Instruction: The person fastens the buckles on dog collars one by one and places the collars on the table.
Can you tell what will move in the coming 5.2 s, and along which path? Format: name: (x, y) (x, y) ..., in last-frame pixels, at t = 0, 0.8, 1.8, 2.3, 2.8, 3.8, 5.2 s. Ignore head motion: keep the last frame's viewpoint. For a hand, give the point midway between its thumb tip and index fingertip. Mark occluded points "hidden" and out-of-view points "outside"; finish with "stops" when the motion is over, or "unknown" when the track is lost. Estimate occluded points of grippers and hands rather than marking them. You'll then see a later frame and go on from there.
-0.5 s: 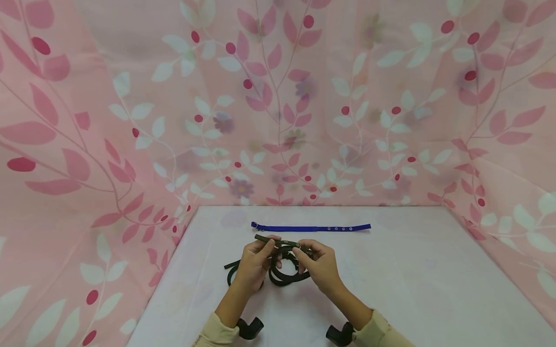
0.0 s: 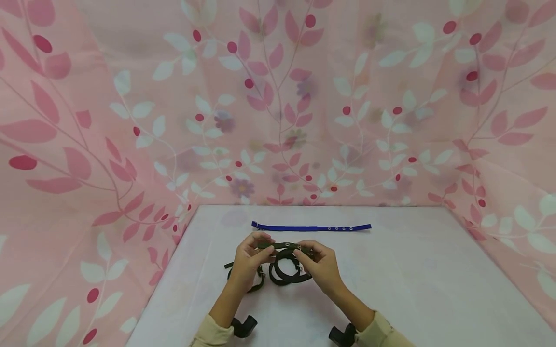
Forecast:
dark green dog collar: (294, 262) (297, 263) (319, 253) (322, 255) (323, 263) stops
left hand: (272, 245) (287, 254) (309, 255) (312, 255) (310, 265) (277, 228) (253, 234)
right hand: (294, 251) (296, 246) (325, 256) (329, 258) (328, 268) (336, 243) (350, 239)

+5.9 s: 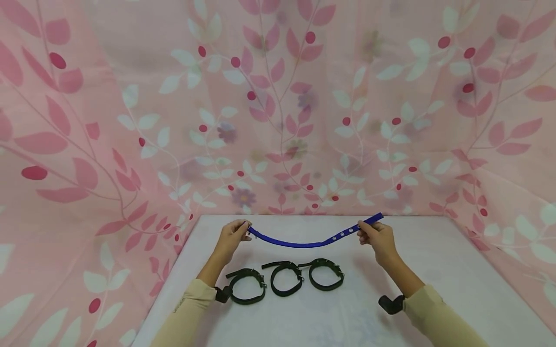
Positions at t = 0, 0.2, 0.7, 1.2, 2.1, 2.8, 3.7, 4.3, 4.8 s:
blue dog collar: (310, 245) (311, 249) (311, 295) (315, 290) (308, 300) (308, 301) (305, 300) (305, 279) (305, 277)
left hand: (248, 225) (249, 226) (274, 243) (276, 243) (272, 246) (274, 249) (272, 247) (285, 246) (295, 250)
right hand: (357, 225) (356, 223) (335, 233) (344, 231) (318, 250) (328, 246) (318, 253) (310, 256) (300, 256)

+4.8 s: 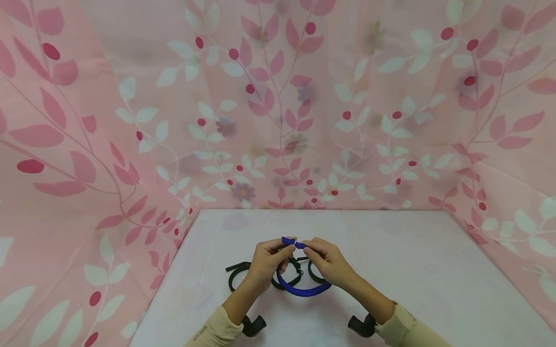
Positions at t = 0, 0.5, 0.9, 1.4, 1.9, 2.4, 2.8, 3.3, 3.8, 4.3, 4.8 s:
blue dog collar: (304, 272) (299, 265) (302, 270) (300, 268) (298, 263) (296, 262) (297, 269) (299, 271) (302, 269) (300, 268) (296, 269)
left hand: (294, 245) (285, 237) (298, 246) (299, 243) (288, 234) (284, 233) (292, 241) (298, 252) (301, 265) (301, 265) (300, 260)
right hand: (299, 251) (305, 252) (300, 252) (295, 249) (297, 249) (297, 251) (294, 251) (298, 250) (302, 246) (305, 238) (307, 233)

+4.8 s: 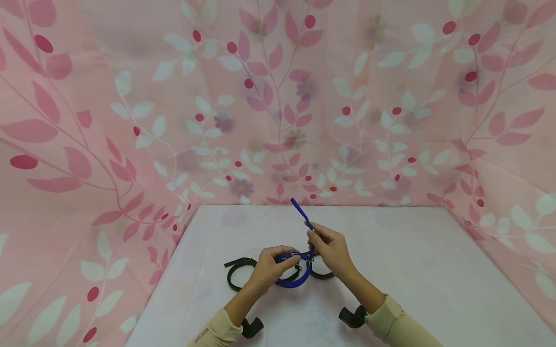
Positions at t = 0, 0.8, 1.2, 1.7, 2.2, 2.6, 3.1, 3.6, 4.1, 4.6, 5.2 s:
blue dog collar: (295, 265) (287, 263) (281, 259) (278, 261) (280, 263) (281, 263) (279, 262) (280, 263) (280, 265) (281, 267) (281, 272)
left hand: (298, 257) (287, 249) (277, 245) (279, 248) (285, 254) (286, 253) (288, 254) (285, 252) (287, 252) (291, 260) (291, 271)
right hand: (305, 229) (308, 234) (300, 247) (299, 255) (294, 252) (295, 251) (294, 255) (297, 253) (294, 255) (285, 257) (278, 268)

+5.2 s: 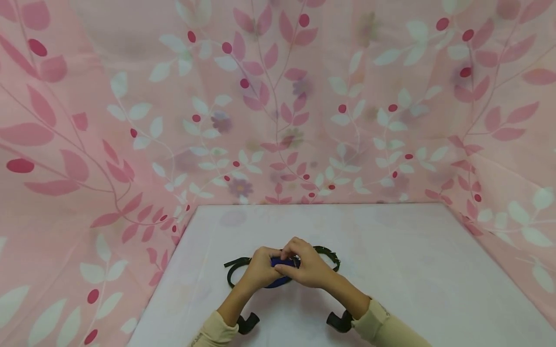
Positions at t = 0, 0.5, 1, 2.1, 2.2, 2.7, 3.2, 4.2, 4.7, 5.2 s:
left hand: (289, 269) (286, 259) (289, 263) (284, 256) (284, 256) (284, 259) (284, 259) (284, 259) (282, 256) (279, 248)
right hand: (277, 267) (287, 248) (282, 257) (288, 251) (288, 252) (284, 259) (285, 259) (282, 262) (282, 259) (285, 254)

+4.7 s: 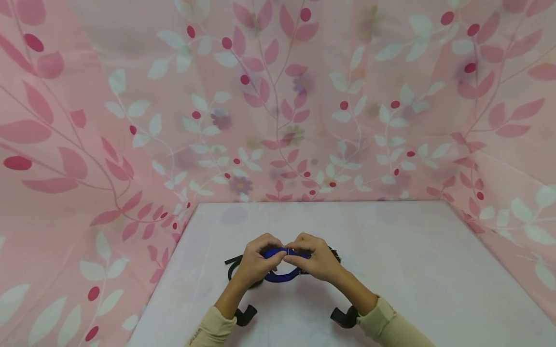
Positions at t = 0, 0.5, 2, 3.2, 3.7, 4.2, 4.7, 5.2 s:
blue dog collar: (283, 265) (284, 261) (297, 262) (304, 262) (301, 260) (294, 261) (300, 249) (336, 245)
left hand: (282, 255) (279, 246) (279, 253) (285, 253) (289, 249) (284, 247) (291, 248) (325, 248)
right hand: (283, 258) (285, 252) (292, 251) (296, 244) (301, 238) (300, 243) (307, 252) (343, 248)

